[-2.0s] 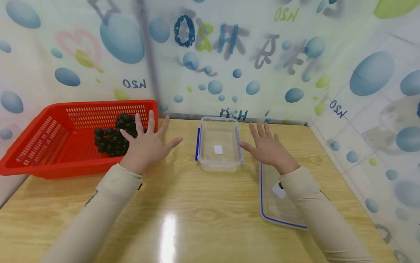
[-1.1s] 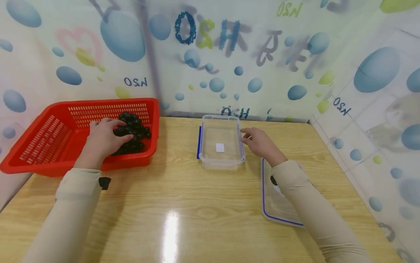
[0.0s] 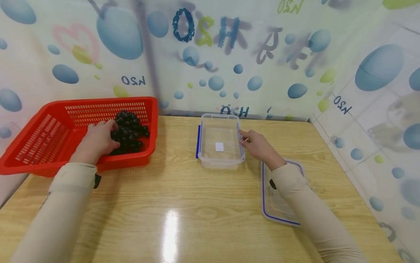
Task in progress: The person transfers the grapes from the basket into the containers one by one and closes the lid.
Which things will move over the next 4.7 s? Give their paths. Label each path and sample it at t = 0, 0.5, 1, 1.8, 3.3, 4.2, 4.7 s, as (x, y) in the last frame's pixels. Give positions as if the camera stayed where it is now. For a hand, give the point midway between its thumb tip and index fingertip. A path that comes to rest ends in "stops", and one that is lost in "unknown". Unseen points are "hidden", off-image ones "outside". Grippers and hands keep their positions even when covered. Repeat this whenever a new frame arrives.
bunch of dark grapes: (123, 142) (120, 139) (112, 127) (154, 97) (225, 131) (223, 128) (222, 126)
left hand: (115, 137) (106, 128) (94, 114) (133, 78) (225, 124) (229, 131) (217, 116)

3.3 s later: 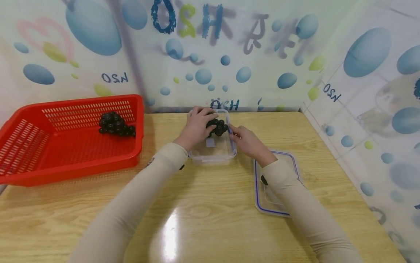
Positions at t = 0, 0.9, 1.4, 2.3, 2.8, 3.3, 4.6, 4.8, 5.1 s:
bunch of dark grapes: (115, 125) (115, 125) (115, 125) (120, 125) (121, 125) (112, 98) (214, 143) stops
left hand: (214, 120) (219, 126) (204, 112) (122, 120) (118, 125) (107, 99) (214, 143) (220, 143) (221, 132)

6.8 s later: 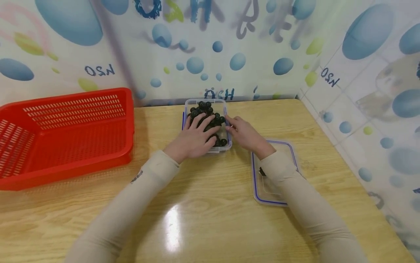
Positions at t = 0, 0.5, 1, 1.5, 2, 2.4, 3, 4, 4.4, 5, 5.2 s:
clear plastic lid with blue seal: (276, 172) (276, 172) (276, 172) (278, 166) (227, 126) (201, 112) (205, 83) (204, 123) stops
left hand: (215, 132) (228, 133) (246, 167) (249, 162) (197, 120) (172, 110) (168, 88) (183, 123) stops
right hand: (222, 121) (270, 132) (298, 165) (297, 161) (251, 119) (225, 102) (230, 89) (221, 122) stops

